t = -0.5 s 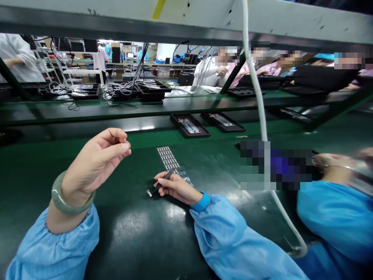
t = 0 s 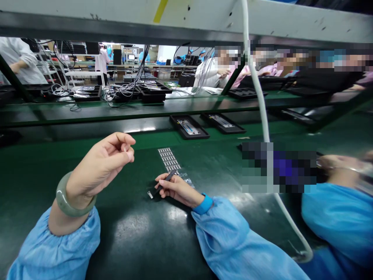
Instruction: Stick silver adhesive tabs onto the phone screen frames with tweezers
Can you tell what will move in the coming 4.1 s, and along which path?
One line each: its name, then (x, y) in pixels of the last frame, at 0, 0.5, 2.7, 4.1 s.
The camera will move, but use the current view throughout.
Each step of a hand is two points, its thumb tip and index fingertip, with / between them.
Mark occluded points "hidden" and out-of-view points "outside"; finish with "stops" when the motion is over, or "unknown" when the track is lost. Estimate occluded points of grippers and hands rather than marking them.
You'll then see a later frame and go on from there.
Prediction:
black tweezers: (165, 181) (165, 181) hidden (135, 176)
black tray with phone screen frame: (189, 128) (189, 128) (156, 128) (131, 232)
small silver adhesive tab: (150, 194) (150, 194) hidden (116, 188)
left hand: (136, 153)/(133, 144) (139, 148)/(142, 147) (130, 194)/(132, 184) (102, 199)/(108, 192)
right hand: (160, 182)/(158, 180) (160, 182)/(158, 180) (160, 139)/(159, 137) (131, 172)/(132, 177)

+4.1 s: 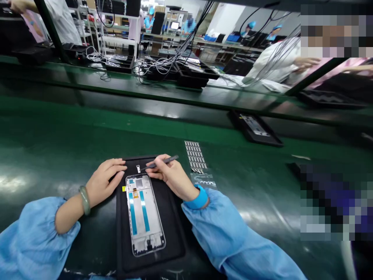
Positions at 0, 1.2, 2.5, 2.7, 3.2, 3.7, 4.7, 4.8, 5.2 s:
black tweezers: (160, 163) (154, 173) (153, 174) (153, 175) (153, 174) (154, 166) (149, 173) stops
small silver adhesive tab: (138, 168) (134, 177) (134, 178) (134, 178) hidden hidden hidden hidden hidden
left hand: (121, 174)/(128, 169) (126, 191)/(133, 186) (126, 191)/(133, 186) (127, 192)/(134, 185) (133, 193)/(137, 183) stops
right hand: (158, 157)/(156, 162) (144, 173)/(146, 173) (144, 175)/(145, 174) (144, 175)/(145, 174) (144, 176)/(144, 175) (143, 166)/(144, 165) (142, 173)/(139, 173) stops

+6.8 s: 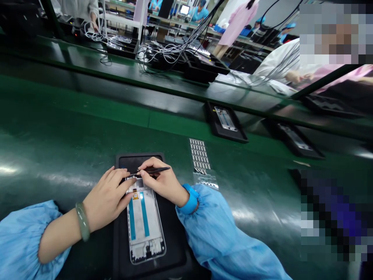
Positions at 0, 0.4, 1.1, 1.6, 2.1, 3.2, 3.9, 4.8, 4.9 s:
black tweezers: (152, 170) (151, 170) (151, 171) (150, 172) (147, 170) (150, 168) (170, 161) (247, 184) (240, 183)
black tray with phone screen frame: (146, 219) (146, 219) (146, 219) (146, 219) (146, 219) (146, 219) (146, 217) (106, 122) (103, 107)
left hand: (131, 193)/(137, 180) (131, 193)/(137, 180) (131, 193)/(136, 180) (131, 193)/(137, 180) (131, 193)/(137, 181) (131, 193)/(137, 180) (131, 190)/(135, 182) (129, 140)/(133, 142) (119, 124)/(121, 127)
right hand: (143, 172)/(140, 170) (142, 171)/(140, 170) (142, 171)/(140, 170) (142, 172)/(139, 171) (139, 171)/(136, 171) (142, 170)/(140, 167) (155, 159)/(156, 159) (241, 177)/(237, 176) (234, 177)/(231, 177)

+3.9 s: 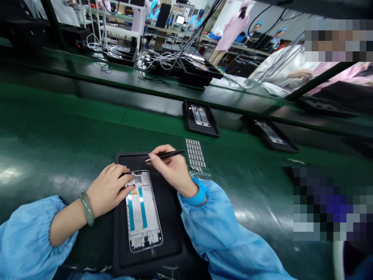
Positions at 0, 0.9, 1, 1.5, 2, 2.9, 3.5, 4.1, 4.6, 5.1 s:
black tweezers: (165, 156) (238, 177) (232, 177) (224, 170) (252, 144) (202, 157) (159, 168) (145, 164) stops
black tray with phone screen frame: (145, 212) (107, 124) (104, 111) (91, 93) stops
black tray with phone screen frame: (200, 117) (200, 117) (200, 117) (200, 117) (200, 117) (151, 163) (130, 215) (114, 194) stops
small silver adhesive tab: hidden hidden hidden (199, 169) (232, 145) hidden hidden hidden hidden hidden
left hand: (131, 185)/(134, 177) (128, 140)/(133, 142) (119, 126)/(121, 128) (174, 167)/(179, 151) (186, 191)/(195, 173) (126, 135)/(125, 125) (123, 166)/(128, 153) (105, 163)/(107, 152) (113, 162)/(115, 150) (122, 176)/(119, 155)
right hand: (151, 155)/(152, 154) (231, 170)/(229, 171) (226, 171)/(224, 172) (215, 165)/(217, 165) (257, 138)/(242, 138) (153, 207)/(151, 204) (170, 147)/(156, 160) (131, 166)/(134, 162) unknown

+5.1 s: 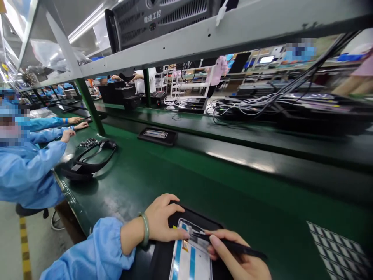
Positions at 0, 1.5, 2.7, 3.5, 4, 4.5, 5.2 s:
black tweezers: (228, 245) (224, 238) (222, 251) (229, 239) (220, 240) (215, 241) (215, 242)
small silver adhesive tab: hidden (189, 228) (184, 239) (192, 230) (188, 230) (186, 229) hidden
left hand: (189, 241)/(186, 211) (187, 236)/(187, 232) (180, 238)/(184, 241) (175, 240)/(182, 232) (172, 243)/(179, 238) stops
right hand: (210, 236)/(209, 235) (214, 229)/(214, 231) (203, 239)/(204, 240) (211, 228)/(212, 232) (205, 231)/(207, 234) (202, 232)/(201, 233) (202, 232)/(201, 233)

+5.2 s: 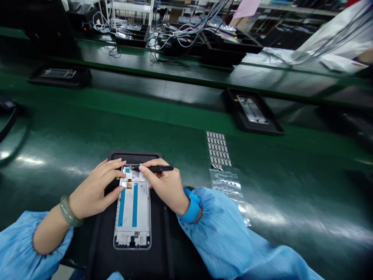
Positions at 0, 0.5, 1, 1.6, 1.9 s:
black tweezers: (153, 169) (153, 169) (153, 170) (163, 163) (157, 153)
left hand: (120, 186)/(126, 177) (120, 186)/(126, 177) (122, 186)/(128, 176) (130, 189)/(133, 173) (130, 186)/(133, 171)
right hand: (142, 166)/(142, 167) (142, 167)/(142, 167) (142, 168)/(142, 168) (149, 160)/(150, 158) (144, 152)/(146, 150)

